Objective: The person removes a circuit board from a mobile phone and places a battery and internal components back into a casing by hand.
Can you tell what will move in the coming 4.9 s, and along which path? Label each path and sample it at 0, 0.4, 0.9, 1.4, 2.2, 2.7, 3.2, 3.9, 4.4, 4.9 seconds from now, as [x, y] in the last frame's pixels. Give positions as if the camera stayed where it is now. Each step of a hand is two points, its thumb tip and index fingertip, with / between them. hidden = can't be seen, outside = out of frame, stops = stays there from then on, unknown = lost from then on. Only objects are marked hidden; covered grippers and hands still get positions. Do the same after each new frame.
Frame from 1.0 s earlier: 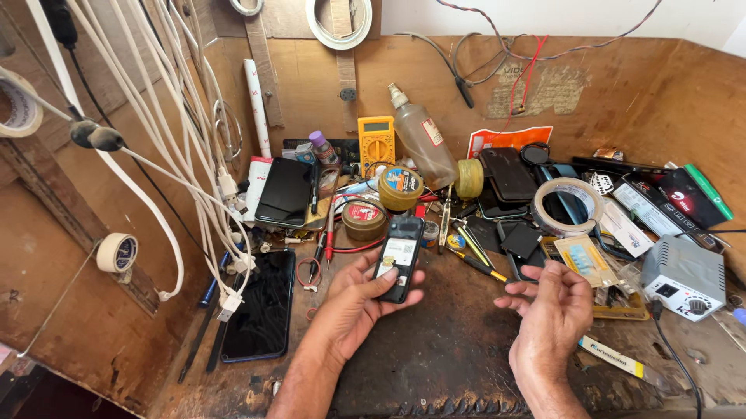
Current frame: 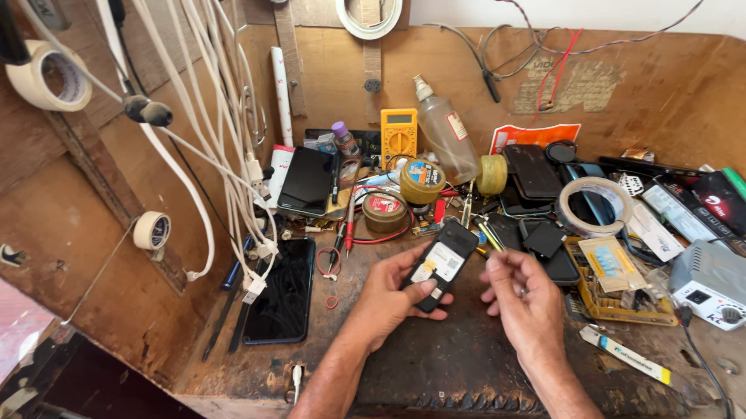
small black phone with open back and white label: [441, 265] [451, 271] [451, 278] [452, 278] [452, 272] [450, 275] [452, 274] [439, 276] [439, 276] [430, 269]
left hand: [436, 285]/[437, 244] [441, 299]/[450, 251] [444, 308]/[456, 262] [446, 306]/[452, 261] [443, 306]/[454, 258] [442, 308]/[454, 260] [438, 274]/[451, 265] [436, 267]/[435, 245] [435, 268]/[433, 247] [423, 261]/[422, 244]
right hand: [492, 264]/[492, 257] [486, 267]/[485, 243] [459, 283]/[482, 248] [459, 280]/[476, 247] [452, 269]/[470, 247] [444, 276]/[469, 245] [467, 265]/[481, 234] [451, 279]/[462, 241] [450, 277]/[456, 246] [455, 270]/[454, 256]

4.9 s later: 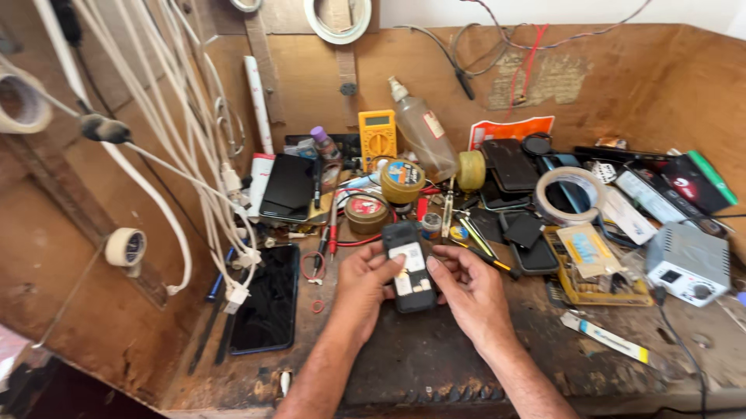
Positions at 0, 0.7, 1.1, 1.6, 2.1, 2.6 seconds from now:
small black phone with open back and white label: [409, 267] [410, 272] [410, 276] [416, 280] [421, 291] [425, 295]
left hand: [401, 259]/[401, 243] [413, 269]/[389, 230] [412, 270]/[393, 233] [410, 252]/[402, 238] [431, 265]/[436, 259] [439, 269]/[445, 256]
right hand: [433, 265]/[432, 252] [522, 260]/[523, 255] [521, 308]/[532, 308] [489, 253]/[493, 256] [457, 246]/[451, 249] [445, 243]/[440, 242]

